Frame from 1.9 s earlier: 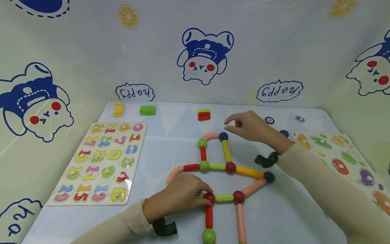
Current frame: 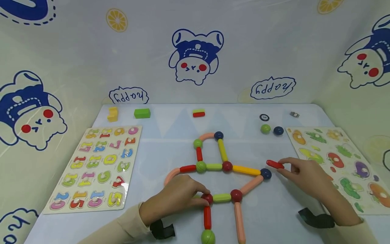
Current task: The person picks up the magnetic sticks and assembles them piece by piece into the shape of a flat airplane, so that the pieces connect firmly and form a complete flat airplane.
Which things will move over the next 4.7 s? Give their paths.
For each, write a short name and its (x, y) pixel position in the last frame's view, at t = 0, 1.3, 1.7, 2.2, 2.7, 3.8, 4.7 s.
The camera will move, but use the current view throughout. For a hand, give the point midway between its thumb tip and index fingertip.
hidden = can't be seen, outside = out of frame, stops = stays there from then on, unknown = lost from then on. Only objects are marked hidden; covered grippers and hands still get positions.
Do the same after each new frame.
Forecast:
short red magnetic stick: (275, 164) (281, 177) stops
short red magnetic stick: (199, 115) (199, 115) (199, 115) (199, 115) (199, 115) (208, 120) (265, 154)
right hand: (277, 170) (284, 182) (283, 183) (275, 167) (215, 120) (209, 122) (267, 156)

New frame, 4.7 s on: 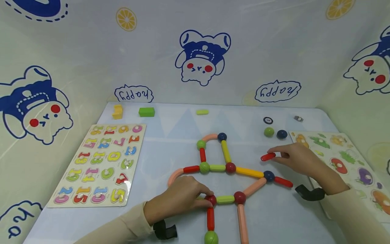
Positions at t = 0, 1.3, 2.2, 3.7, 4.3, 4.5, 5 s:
short red magnetic stick: (268, 157) (279, 169) stops
dark blue magnetic ball: (282, 134) (282, 134) (289, 154) (287, 163) stops
green magnetic ball: (269, 132) (269, 132) (269, 132) (269, 132) (280, 141) (293, 155) (307, 192)
right hand: (270, 159) (286, 149) (291, 154) (272, 132) (281, 142) (295, 157) (307, 193)

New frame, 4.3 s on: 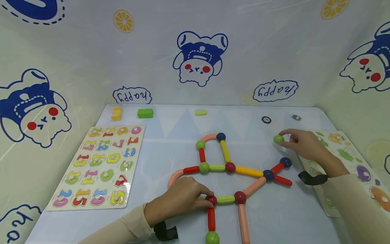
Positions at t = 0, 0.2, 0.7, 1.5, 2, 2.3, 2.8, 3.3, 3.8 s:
green magnetic ball: (278, 140) (292, 154) (306, 190) (299, 187) stops
short light green magnetic stick: (201, 113) (201, 113) (201, 113) (201, 113) (201, 113) (199, 113) (231, 117) (296, 164) (295, 170)
right hand: (280, 141) (293, 156) (306, 191) (271, 157) (205, 113) (201, 115) (233, 121) (296, 169) (295, 174)

